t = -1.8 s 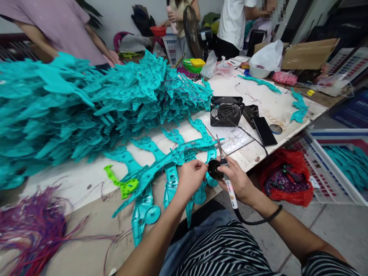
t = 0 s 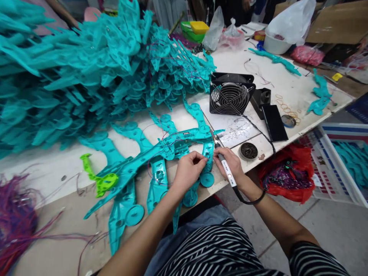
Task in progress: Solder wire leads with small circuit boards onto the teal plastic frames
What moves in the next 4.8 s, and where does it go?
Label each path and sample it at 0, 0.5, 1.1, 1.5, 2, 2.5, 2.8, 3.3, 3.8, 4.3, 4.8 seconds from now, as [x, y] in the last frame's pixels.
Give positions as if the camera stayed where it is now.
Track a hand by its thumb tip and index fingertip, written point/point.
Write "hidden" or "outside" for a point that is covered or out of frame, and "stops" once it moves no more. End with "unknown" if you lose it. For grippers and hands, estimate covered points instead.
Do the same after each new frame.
white-handled soldering iron: [225, 167] [217, 167] [216, 163] [216, 163] [217, 166] [216, 164] [219, 165] [222, 166] [219, 166] [218, 166] [230, 168]
left hand: [208, 158]/[205, 162] [202, 157]/[201, 160] [200, 157]/[201, 161] [198, 159]/[199, 162] [198, 159]/[199, 163] [198, 160]/[199, 163] [198, 160]/[199, 163] [201, 158]/[200, 161] stops
right hand: [216, 158]/[212, 153] [210, 158]/[204, 154] [207, 158]/[202, 152] [206, 157]/[201, 151] [207, 159]/[203, 154] [206, 158]/[200, 152] [207, 158]/[204, 153] [208, 157]/[206, 152] [209, 156]/[203, 152] [209, 158]/[203, 153] [215, 165]/[211, 152]

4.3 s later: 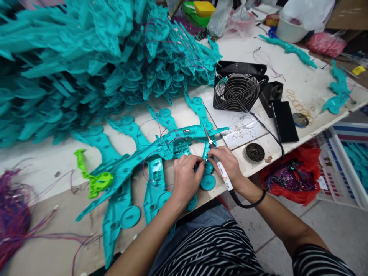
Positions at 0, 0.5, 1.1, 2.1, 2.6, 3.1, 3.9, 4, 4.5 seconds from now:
white-handled soldering iron: [221, 169] [235, 174] [255, 185] [259, 185] [246, 177] [227, 166] [228, 168] [232, 174] [193, 134]
left hand: [201, 162]/[203, 164] [202, 162]/[204, 165] [201, 161]/[204, 164] [201, 161]/[203, 164] [202, 161]/[203, 164] [202, 157]/[201, 161] [151, 168]/[153, 163] [126, 178]/[127, 173] [130, 175]/[124, 159]
right hand: [211, 159]/[205, 154] [219, 170]/[214, 155] [231, 169]/[224, 172] [233, 169]/[225, 170] [226, 167]/[220, 160] [211, 157]/[206, 150] [213, 157]/[207, 151] [217, 159]/[210, 152] [189, 140]/[179, 129]

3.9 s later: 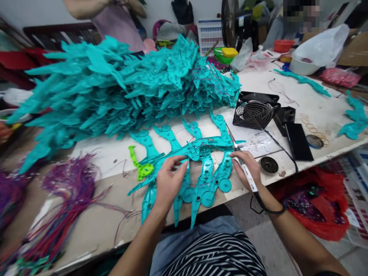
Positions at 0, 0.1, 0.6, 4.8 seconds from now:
white-handled soldering iron: [245, 170] [248, 176] [215, 143] [224, 193]
left hand: [186, 162]/[186, 160] [168, 167]/[167, 165] [165, 169]/[162, 156] [109, 222]/[113, 224]
right hand: [233, 161]/[228, 155] [235, 163]/[230, 156] [211, 147]/[205, 138] [205, 180]/[210, 174]

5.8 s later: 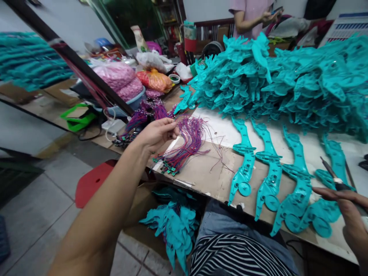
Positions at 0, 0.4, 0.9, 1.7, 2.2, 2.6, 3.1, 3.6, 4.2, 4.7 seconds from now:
white-handled soldering iron: [345, 189] outside [365, 183] [361, 184] [301, 157] [306, 183] [249, 137] [264, 170] [284, 186] [302, 200]
red and blue wire lead with circuit board: [179, 125] [232, 56] [274, 133] [258, 170] [246, 167] [248, 181] [240, 149] [244, 155] [246, 154] [250, 153]
left hand: [181, 124]/[175, 127] [212, 80]/[225, 81] [263, 131]/[244, 130] [234, 178]/[223, 185] [234, 176]/[229, 184] [230, 178]/[223, 184] [245, 165]/[236, 168] [247, 166]/[241, 169] [245, 166]/[240, 168] [247, 163]/[245, 164]
right hand: [335, 195]/[333, 192] [347, 181]/[353, 174] [305, 156]/[309, 143] [303, 172]/[301, 161] [279, 153]/[275, 149] [285, 169]/[277, 165] [245, 129]/[241, 132] [250, 164]/[250, 157] [267, 172]/[264, 161] [274, 178]/[268, 174]

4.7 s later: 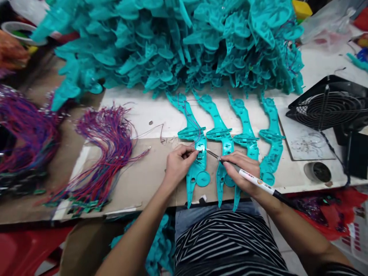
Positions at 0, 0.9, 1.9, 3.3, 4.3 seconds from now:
white-handled soldering iron: [252, 179] [245, 190] [241, 198] [351, 175] [274, 198]
left hand: [197, 152]/[196, 153] [194, 158]/[193, 160] stops
right hand: [224, 163]/[218, 161] [218, 175]/[210, 172] [216, 180]/[208, 176] [335, 154]/[326, 152] [243, 177]/[238, 172]

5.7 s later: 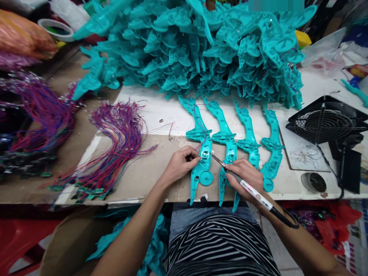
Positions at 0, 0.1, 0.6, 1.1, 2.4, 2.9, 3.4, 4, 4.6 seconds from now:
white-handled soldering iron: [252, 191] [255, 187] [218, 161] [237, 161] [260, 180] [268, 178] [249, 181] [253, 182] [266, 170]
left hand: [199, 158]/[198, 160] [200, 158]/[198, 160] [199, 158]/[198, 159] [205, 150]/[203, 152] stops
right hand: [228, 173]/[221, 167] [230, 171]/[225, 163] [204, 152]/[199, 146] [218, 149]/[214, 141] [236, 160]/[229, 158] [245, 159]/[239, 156] [226, 167]/[219, 163] [230, 165]/[224, 161] [246, 154]/[243, 146]

